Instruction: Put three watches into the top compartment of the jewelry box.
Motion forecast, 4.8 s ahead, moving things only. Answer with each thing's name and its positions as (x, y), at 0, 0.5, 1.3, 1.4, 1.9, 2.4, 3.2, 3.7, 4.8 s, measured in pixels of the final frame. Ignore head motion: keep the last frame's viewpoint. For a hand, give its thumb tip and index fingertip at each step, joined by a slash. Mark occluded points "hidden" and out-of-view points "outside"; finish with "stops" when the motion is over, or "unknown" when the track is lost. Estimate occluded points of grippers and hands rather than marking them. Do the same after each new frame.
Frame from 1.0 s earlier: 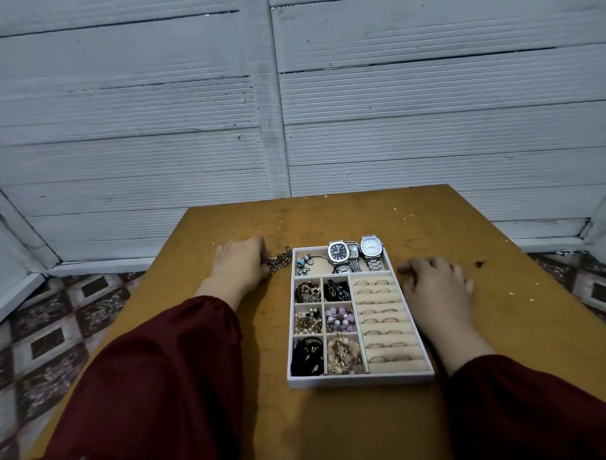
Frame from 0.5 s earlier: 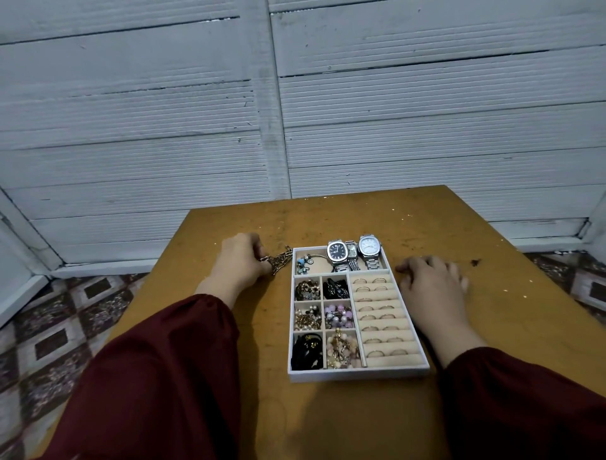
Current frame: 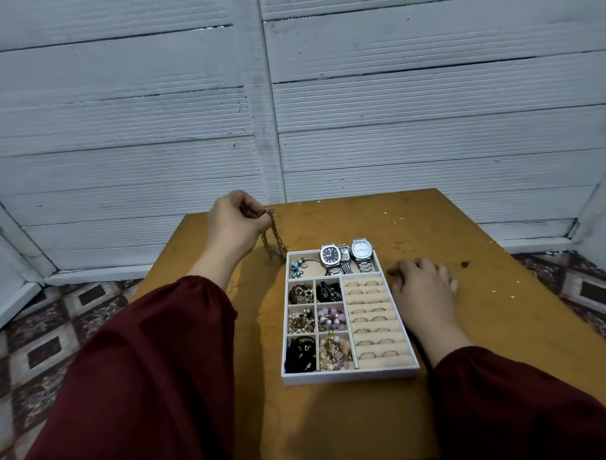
metal chain bracelet: (273, 237) (291, 193) (314, 226) (312, 232) (311, 251) (314, 264) (316, 267) (312, 268) (308, 259)
white jewelry box: (343, 313) (343, 313) (343, 313) (343, 313) (343, 313) (343, 313) (343, 313) (343, 313) (338, 298)
left hand: (267, 220)/(261, 213) (285, 170)/(274, 163) (312, 195)/(306, 188) (312, 199)/(304, 192) (307, 227)/(301, 221) (309, 253)/(306, 244) (313, 260)/(308, 258) (301, 251)/(303, 254) (286, 259)/(284, 255)
right hand: (400, 277)/(392, 266) (396, 267)/(400, 257) (395, 271)/(402, 259) (394, 270)/(402, 259) (395, 271)/(401, 260) (395, 270)/(401, 261) (395, 270)/(401, 260) (398, 270)/(402, 259) (368, 255)/(369, 243)

